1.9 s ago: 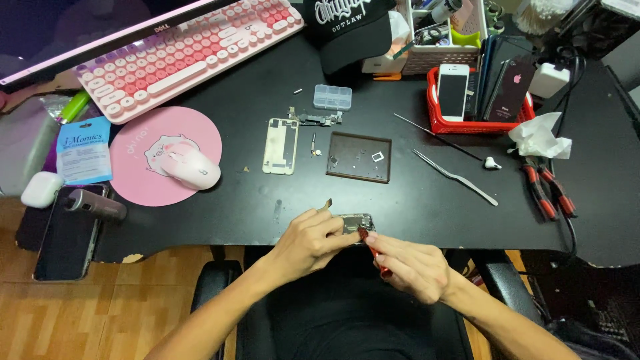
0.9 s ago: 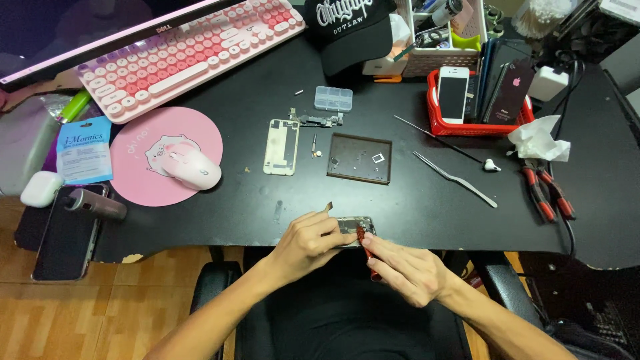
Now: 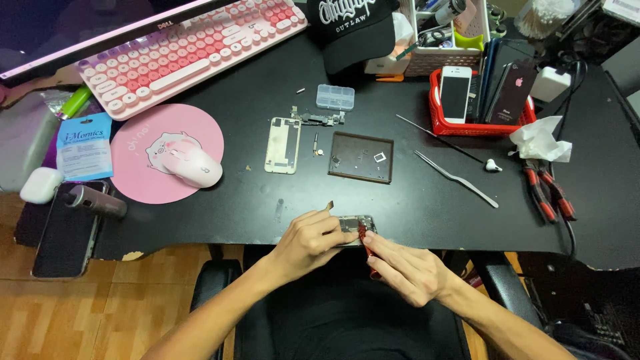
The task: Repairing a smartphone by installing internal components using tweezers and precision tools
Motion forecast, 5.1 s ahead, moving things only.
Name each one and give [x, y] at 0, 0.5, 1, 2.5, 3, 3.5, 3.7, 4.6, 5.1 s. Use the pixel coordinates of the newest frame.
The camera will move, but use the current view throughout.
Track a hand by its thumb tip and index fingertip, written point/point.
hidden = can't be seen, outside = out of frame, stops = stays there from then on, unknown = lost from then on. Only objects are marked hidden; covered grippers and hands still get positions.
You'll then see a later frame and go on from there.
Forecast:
right hand: [380, 274]/[371, 257] [381, 272]/[371, 257] [384, 275]/[373, 255] [368, 261]/[362, 257] [380, 258]/[376, 253] [358, 249]/[352, 251] [357, 247]/[352, 249] [357, 244]/[353, 247] [364, 251]/[360, 244]

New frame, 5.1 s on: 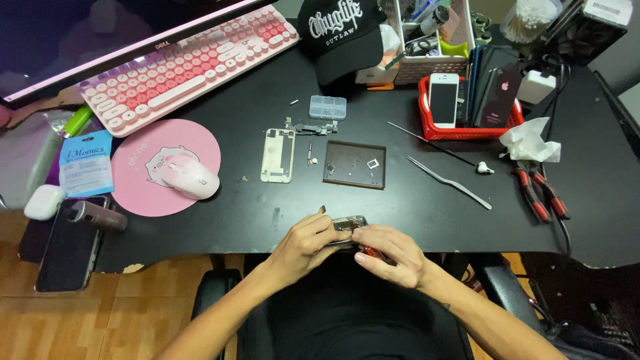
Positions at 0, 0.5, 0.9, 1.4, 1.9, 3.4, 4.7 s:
opened smartphone chassis: [340, 227] [340, 227] [341, 226] [345, 231] [354, 229] [340, 237] [349, 232]
red precision screwdriver: [369, 250] [370, 250] [369, 250] [432, 174] stops
left hand: [343, 244]/[344, 240] [345, 243]/[346, 239] [343, 244]/[346, 239] [343, 242]/[348, 239] [345, 256]/[352, 249] [351, 277]/[332, 194] [349, 247]/[326, 197]
right hand: [358, 255]/[354, 248] [357, 255]/[353, 258] [357, 254]/[351, 258] [434, 182]/[432, 186] [385, 236]/[386, 217] [382, 253]/[383, 234] [361, 256]/[365, 244]

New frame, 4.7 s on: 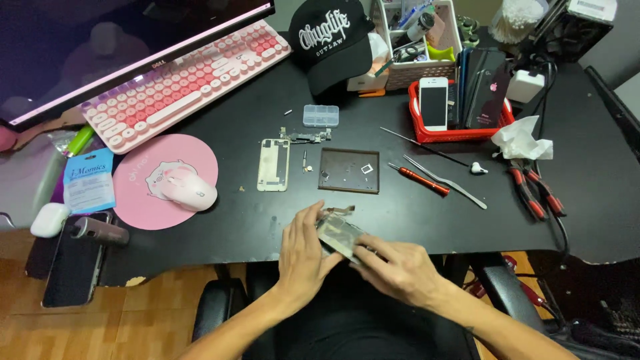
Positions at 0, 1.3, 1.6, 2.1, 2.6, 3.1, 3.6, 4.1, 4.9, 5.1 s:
opened smartphone chassis: [344, 237] [370, 239] stops
red precision screwdriver: [420, 180] [420, 180] [414, 190] [407, 199] [401, 202] stops
silver metal tweezers: [445, 182] [442, 182] [457, 168] [391, 176] stops
left hand: [346, 252]/[320, 204] [334, 244]/[335, 237] [335, 243]/[334, 237] [333, 242]/[333, 237] [333, 242]/[334, 235] stops
right hand: [357, 261]/[360, 249] [452, 189]/[450, 175] [460, 174]/[460, 166] [398, 179]/[395, 172] stops

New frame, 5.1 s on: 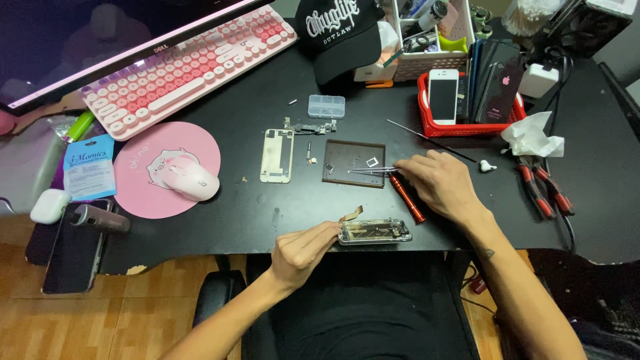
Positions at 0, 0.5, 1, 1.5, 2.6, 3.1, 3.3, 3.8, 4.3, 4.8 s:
silver metal tweezers: [394, 169] [394, 170] [395, 169] [398, 168] [417, 163] stops
right hand: [402, 170]/[397, 168] [404, 170]/[397, 168] [408, 171]/[396, 169] [409, 170]/[400, 169] [429, 162]/[420, 162] [424, 166]/[416, 166] stops

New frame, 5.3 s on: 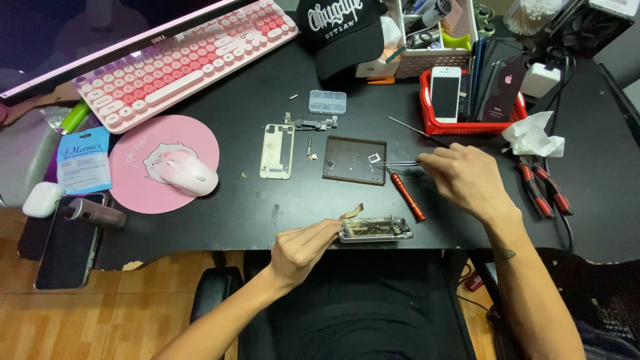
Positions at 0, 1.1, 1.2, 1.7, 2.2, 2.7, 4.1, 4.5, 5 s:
silver metal tweezers: [416, 163] [419, 163] [420, 161] [421, 165] [420, 166] [420, 166] [388, 204] stops
right hand: [426, 164]/[421, 166] [427, 163]/[423, 167] [429, 163]/[424, 166] [429, 165]/[426, 167] [428, 164]/[425, 167] [430, 165]/[424, 167] [409, 200]/[404, 209] stops

